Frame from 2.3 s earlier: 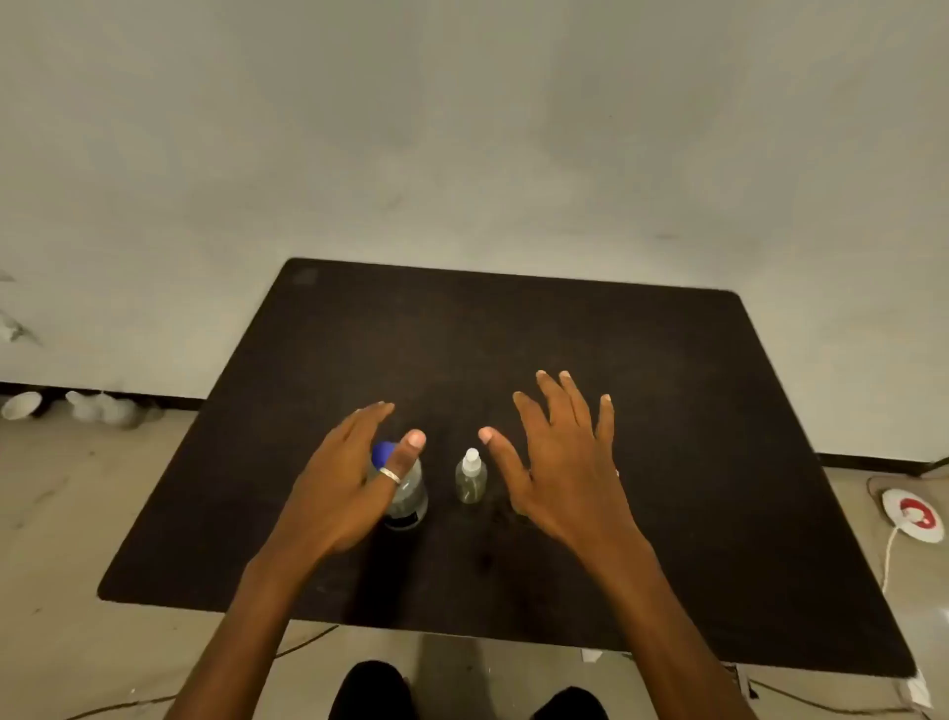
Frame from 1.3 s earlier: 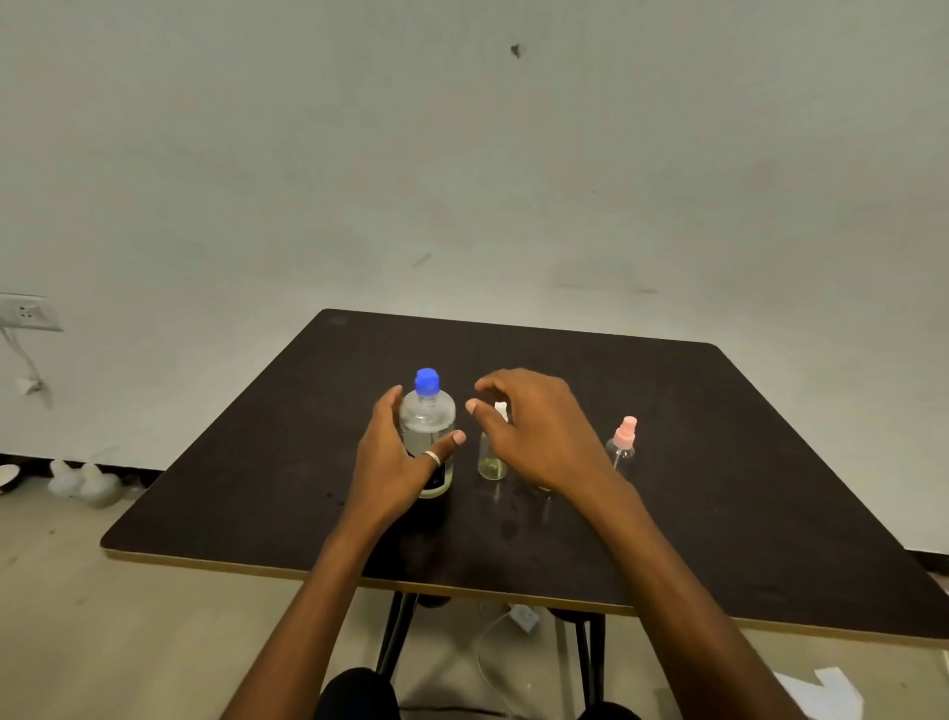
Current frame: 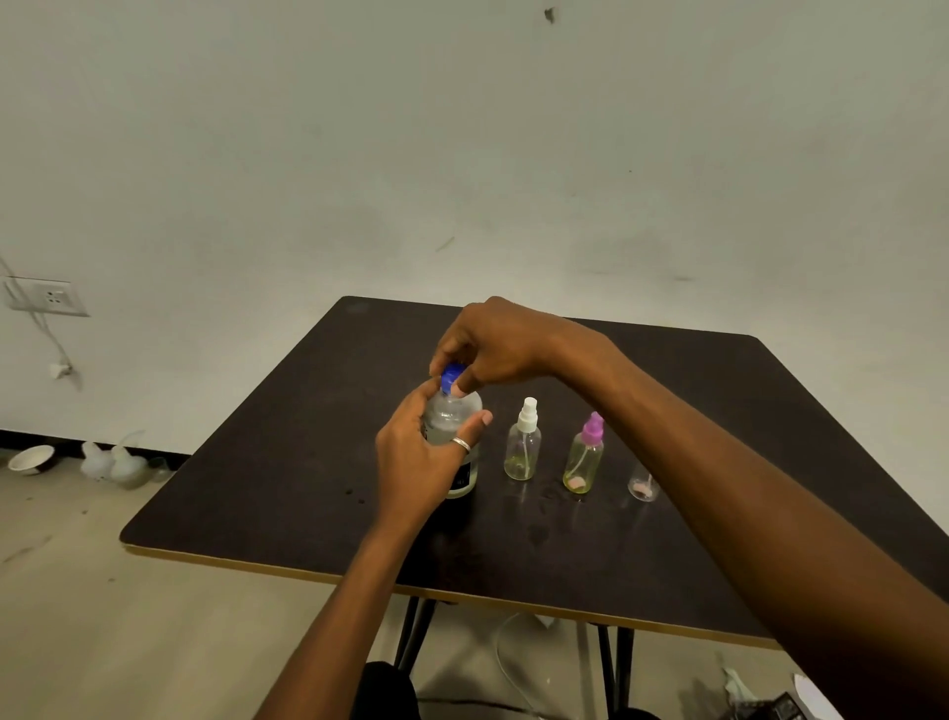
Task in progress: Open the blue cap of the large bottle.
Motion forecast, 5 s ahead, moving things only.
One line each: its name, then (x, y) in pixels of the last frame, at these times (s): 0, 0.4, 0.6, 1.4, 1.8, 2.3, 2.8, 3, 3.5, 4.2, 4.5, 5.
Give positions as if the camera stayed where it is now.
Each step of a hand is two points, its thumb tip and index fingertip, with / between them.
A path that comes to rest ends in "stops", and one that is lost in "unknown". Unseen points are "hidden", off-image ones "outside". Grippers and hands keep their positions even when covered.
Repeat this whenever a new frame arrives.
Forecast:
blue bottle cap: (452, 377) (454, 383) (452, 377) (453, 377) (454, 382) (454, 376) (453, 382) (456, 385) (453, 378) (458, 346) (458, 359) hidden
left hand: (485, 416)/(446, 379) (489, 418)/(450, 379) (490, 432)/(444, 378) (479, 469)/(436, 419) stops
right hand: (444, 386)/(435, 367) (430, 378)/(458, 376) (447, 389)/(438, 375) (449, 390)/(437, 376) (421, 373)/(469, 365) (444, 395)/(429, 364) (427, 370)/(463, 361) (432, 383)/(454, 369) (450, 390)/(432, 376) (461, 356)/(438, 338) (463, 371)/(449, 358) (460, 387)/(458, 390)

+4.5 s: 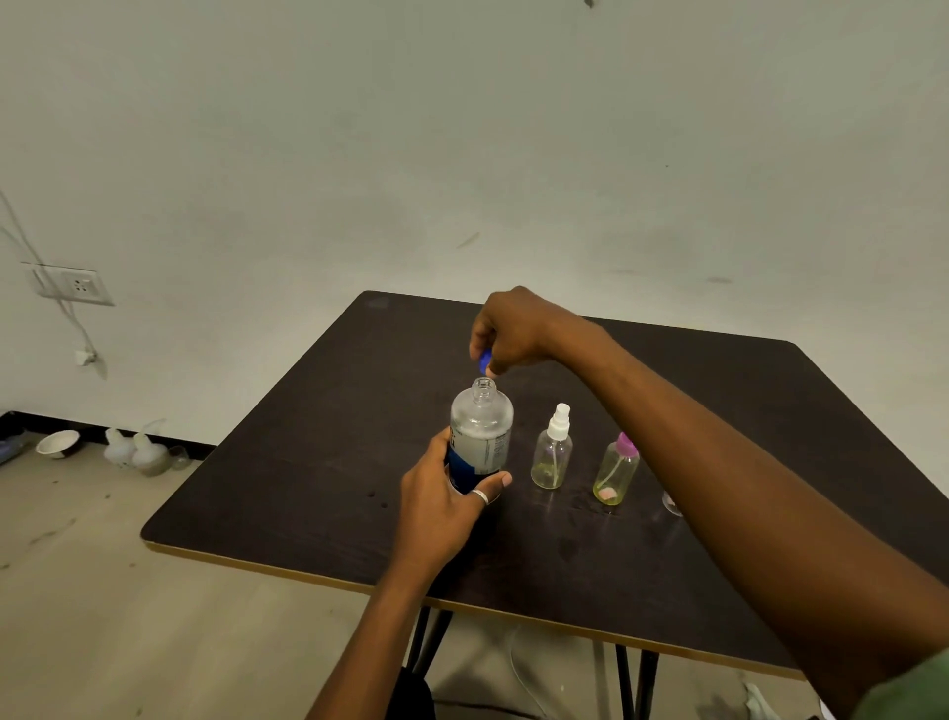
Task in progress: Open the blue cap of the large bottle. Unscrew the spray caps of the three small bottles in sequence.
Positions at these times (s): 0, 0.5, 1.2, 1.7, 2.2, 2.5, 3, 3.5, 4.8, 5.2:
white spray cap with tube: (559, 422) (559, 422) (559, 422) (559, 422) (559, 422) (559, 422) (564, 425) (570, 439) hidden (569, 443)
left hand: (506, 479)/(464, 423) (507, 478)/(464, 422) (508, 478)/(465, 423) (509, 481)/(467, 423) (518, 477)/(428, 415) (552, 498)/(486, 439) (592, 496)/(536, 435) (590, 483)/(567, 450) stops
right hand: (491, 373)/(477, 359) (485, 388)/(484, 391) (489, 402)/(488, 401) (532, 385)/(520, 369) (558, 389)/(554, 377) (548, 411)/(552, 395) (562, 432)/(553, 425) (562, 447)/(559, 438) (539, 441)/(590, 441) (576, 448)/(558, 451)

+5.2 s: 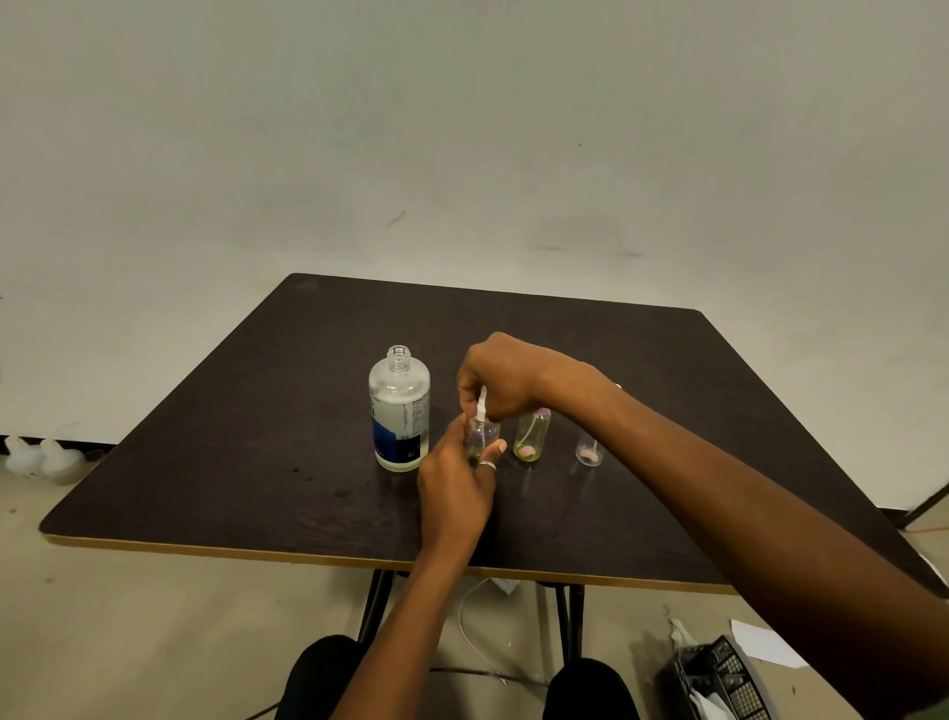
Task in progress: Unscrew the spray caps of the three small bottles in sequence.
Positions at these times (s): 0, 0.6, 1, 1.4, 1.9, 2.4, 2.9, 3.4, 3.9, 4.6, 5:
white spray cap with tube: (483, 404) (482, 399) (484, 397) (485, 394) (483, 401) (484, 399) (487, 391) (505, 314) (475, 364) (479, 399) (480, 398)
right hand: (490, 409)/(474, 413) (477, 409)/(483, 405) (457, 403)/(495, 402) (465, 411)/(478, 397) (483, 417)/(467, 407) (486, 413)/(471, 409) (478, 399)/(490, 400) (503, 329)/(498, 329) (481, 360)/(486, 356) (467, 393)/(476, 390) (468, 389)/(478, 386)

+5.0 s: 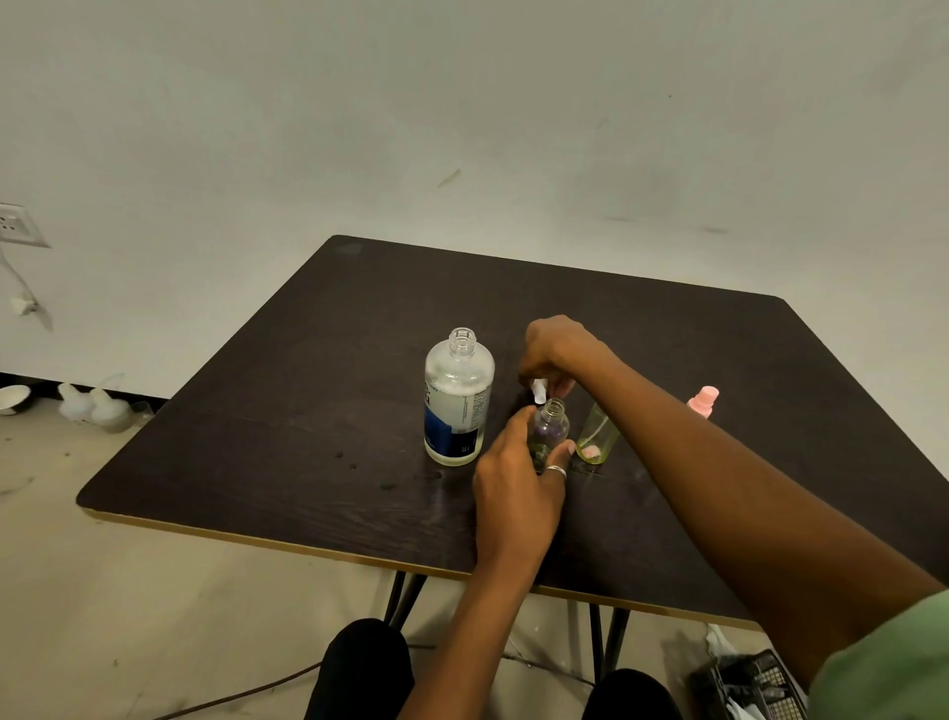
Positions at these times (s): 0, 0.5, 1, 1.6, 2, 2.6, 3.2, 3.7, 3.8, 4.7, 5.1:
purple spray cap with tube: (624, 402) (624, 402) (624, 402) (624, 402) (624, 402) (624, 402) (618, 401) (635, 428) (637, 433) (648, 428) (653, 426)
left hand: (568, 441)/(535, 398) (569, 440)/(536, 398) (568, 440)/(536, 398) (569, 441)/(536, 398) (570, 441)/(539, 398) (578, 449)/(526, 394) (581, 469)/(510, 413) (664, 495)/(607, 426) (666, 486)/(622, 428) (657, 464)/(628, 432) (659, 463)/(626, 429)
right hand: (526, 376)/(538, 374) (525, 373)/(538, 377) (522, 370)/(537, 375) (529, 373)/(541, 377) (523, 366)/(541, 371) (566, 344)/(604, 351) (616, 409)/(610, 400) (628, 430)/(624, 424) (631, 431)/(626, 429) (628, 421)/(665, 424) (627, 430)/(633, 417)

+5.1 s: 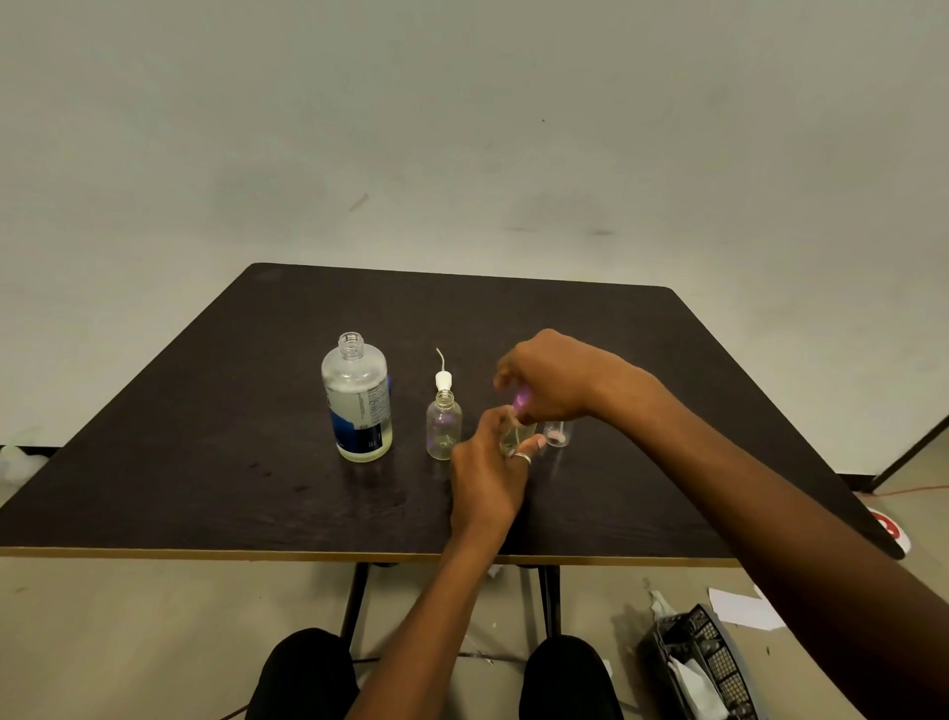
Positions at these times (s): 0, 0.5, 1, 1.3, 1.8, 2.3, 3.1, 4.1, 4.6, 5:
purple spray cap with tube: (522, 399) (521, 399) (526, 397) (533, 379) (545, 349) (519, 347) (500, 383) stops
left hand: (540, 433)/(513, 409) (539, 433)/(513, 407) (538, 434)/(515, 413) (539, 435)/(516, 413) (540, 434)/(514, 406) (540, 435)/(514, 404) (536, 430)/(512, 402) (545, 435)/(514, 404) (548, 439)/(512, 398) (568, 465)/(513, 408)
right hand: (507, 407)/(513, 396) (512, 407)/(503, 393) (528, 404)/(512, 403) (502, 394)/(540, 399) (540, 361)/(530, 362) (509, 333)/(515, 348) (494, 378)/(502, 383) (522, 371)/(549, 364) (563, 401)/(559, 392) (582, 404)/(579, 395)

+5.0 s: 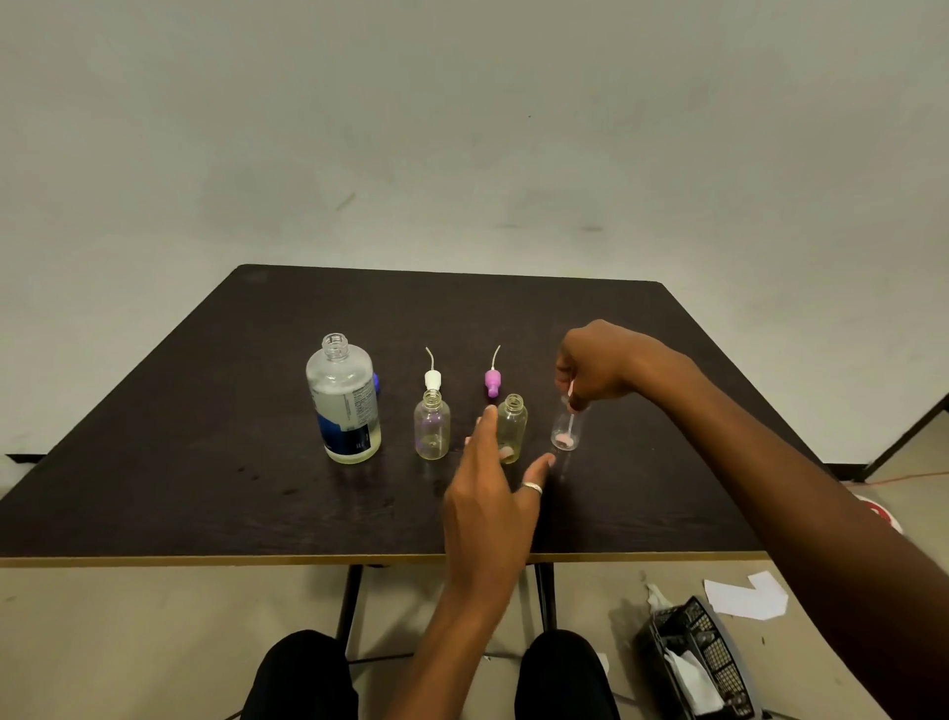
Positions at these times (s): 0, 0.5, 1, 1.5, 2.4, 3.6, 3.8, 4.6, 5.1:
pink spray cap with tube: (572, 387) (599, 395) (602, 386) (602, 396) (598, 384) (600, 380) (619, 339) (555, 380) (550, 386)
left hand: (556, 463)/(500, 407) (634, 449)/(601, 402) (606, 440)/(595, 413) (605, 438)/(595, 406) (604, 437)/(595, 408) (599, 436)/(592, 406) (598, 437)/(585, 403) stops
right hand: (571, 401)/(568, 392) (593, 411)/(588, 405) (574, 392)/(611, 396) (594, 411)/(571, 390) (579, 392)/(597, 394) (580, 388)/(596, 392) (601, 347)/(605, 351) (542, 370)/(555, 369) (537, 371)/(557, 375)

